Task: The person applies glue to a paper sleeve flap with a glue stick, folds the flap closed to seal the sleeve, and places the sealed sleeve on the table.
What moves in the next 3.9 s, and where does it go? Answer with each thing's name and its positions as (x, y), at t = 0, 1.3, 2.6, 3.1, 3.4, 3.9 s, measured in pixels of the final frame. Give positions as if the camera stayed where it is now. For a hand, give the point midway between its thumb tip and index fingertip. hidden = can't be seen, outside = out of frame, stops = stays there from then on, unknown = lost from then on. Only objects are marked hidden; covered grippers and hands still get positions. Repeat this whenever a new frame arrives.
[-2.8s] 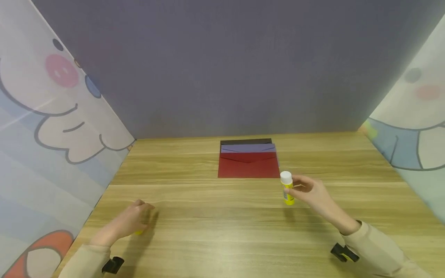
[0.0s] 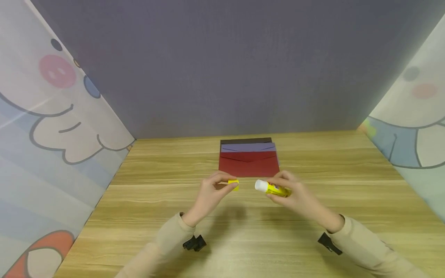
yellow glue stick: (273, 189) (266, 193) (265, 190) (279, 176) (289, 168) (291, 169)
yellow glue stick cap: (234, 185) (250, 190) (253, 188) (278, 168) (293, 159) (295, 160)
left hand: (237, 185) (252, 190) (251, 188) (243, 191) (237, 191) (231, 193)
right hand: (269, 193) (260, 195) (260, 193) (280, 176) (292, 166) (295, 166)

